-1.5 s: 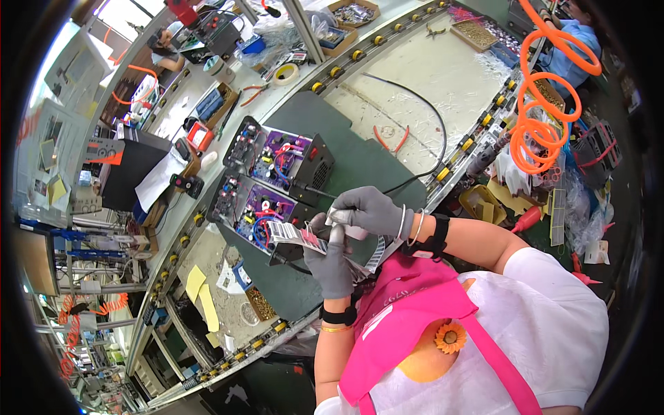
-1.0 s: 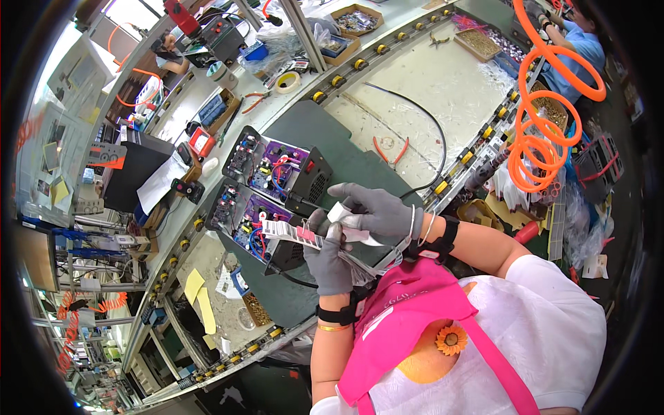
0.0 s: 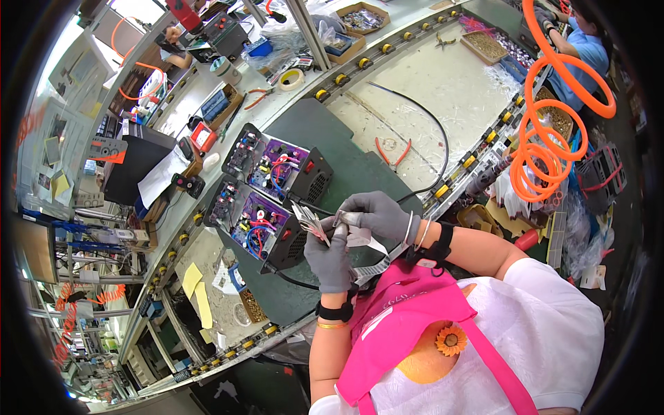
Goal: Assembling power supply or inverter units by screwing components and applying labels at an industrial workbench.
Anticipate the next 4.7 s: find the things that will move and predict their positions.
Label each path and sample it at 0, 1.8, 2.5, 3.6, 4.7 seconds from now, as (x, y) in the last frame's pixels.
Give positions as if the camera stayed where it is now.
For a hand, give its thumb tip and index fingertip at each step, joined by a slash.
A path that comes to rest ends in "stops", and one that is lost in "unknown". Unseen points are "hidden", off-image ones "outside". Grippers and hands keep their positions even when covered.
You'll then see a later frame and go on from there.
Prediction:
long barcode label strip: (313, 225) (313, 273) (420, 247) hidden (467, 265)
white backing paper scrap: (362, 238) (333, 198) hidden hidden hidden
left hand: (341, 226)/(334, 219) (327, 258)/(326, 247) (446, 276)/(448, 252) (444, 276)/(445, 268) unknown
right hand: (345, 219)/(339, 217) (325, 192)/(327, 191) (418, 290)/(424, 269) (522, 290)/(510, 292) (442, 285)/(445, 283)

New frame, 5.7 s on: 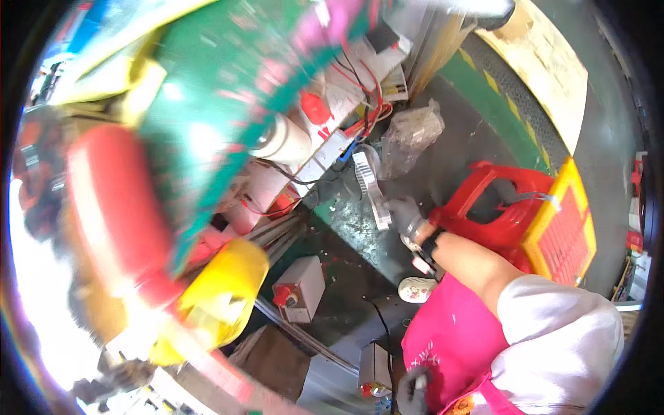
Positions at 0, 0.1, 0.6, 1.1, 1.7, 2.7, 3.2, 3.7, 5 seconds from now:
long barcode label strip: (370, 189) (398, 228) hidden hidden (140, 53) outside outside outside hidden
left hand: (422, 379)/(420, 369) (423, 378)/(425, 368) outside (461, 408)/(441, 342) (81, 28)/outside unknown
right hand: (384, 203)/(382, 200) (412, 227)/(404, 226) unknown

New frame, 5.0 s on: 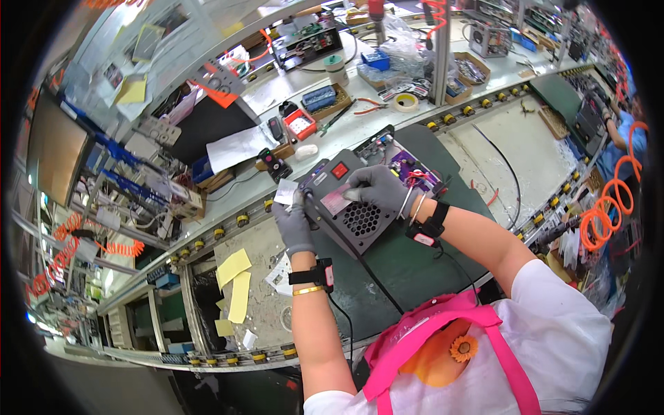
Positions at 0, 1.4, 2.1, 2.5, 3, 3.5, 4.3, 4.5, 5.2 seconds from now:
black power supply unit with cord: (344, 204) (347, 209) (349, 205) (355, 218) (378, 226) stops
black power supply unit with cord: (407, 166) (407, 166) (407, 166) (407, 166) (407, 166) (394, 170) (388, 159) stops
silver rectangular sticker: (336, 200) (327, 206) (331, 205) (362, 235) hidden hidden hidden hidden hidden
silver rectangular sticker: (285, 192) (292, 187) (288, 192) (303, 221) (403, 241) (449, 183) (377, 154) stops
left hand: (294, 192)/(289, 191) (300, 188)/(293, 188) (296, 193)/(292, 190) (324, 233)/(310, 221) (393, 246)/(409, 231) (419, 208)/(409, 205) (367, 126)/(359, 131) (368, 124)/(358, 129) (371, 121)/(359, 127)
right hand: (347, 196)/(349, 192) (341, 199)/(346, 193) (338, 192)/(334, 188) (374, 231)/(371, 190) (435, 230)/(430, 214) (470, 171)/(466, 169) (386, 139)/(385, 135) (381, 142)/(380, 136) (380, 140)/(380, 135)

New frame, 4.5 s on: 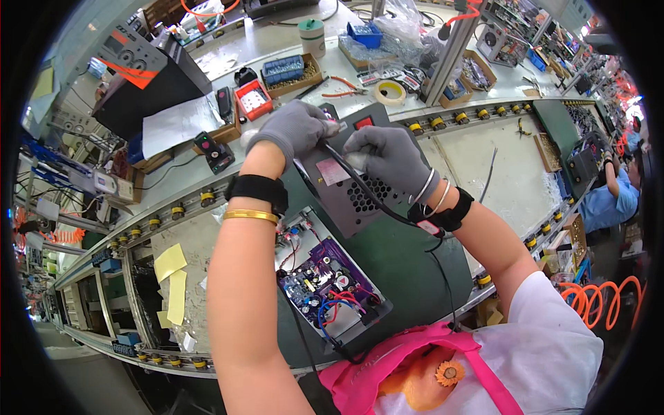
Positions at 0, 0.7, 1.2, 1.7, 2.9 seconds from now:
black power supply unit with cord: (353, 174) (351, 176) (354, 176) (354, 180) (371, 214)
left hand: (334, 127)/(319, 130) (340, 126)/(321, 129) (335, 125)/(322, 130) (334, 143)/(322, 150) (318, 315)/(313, 303)
right hand: (349, 161)/(349, 151) (347, 160)/(349, 149) (350, 154)/(361, 128) (343, 174)/(352, 111) (392, 233)/(432, 207)

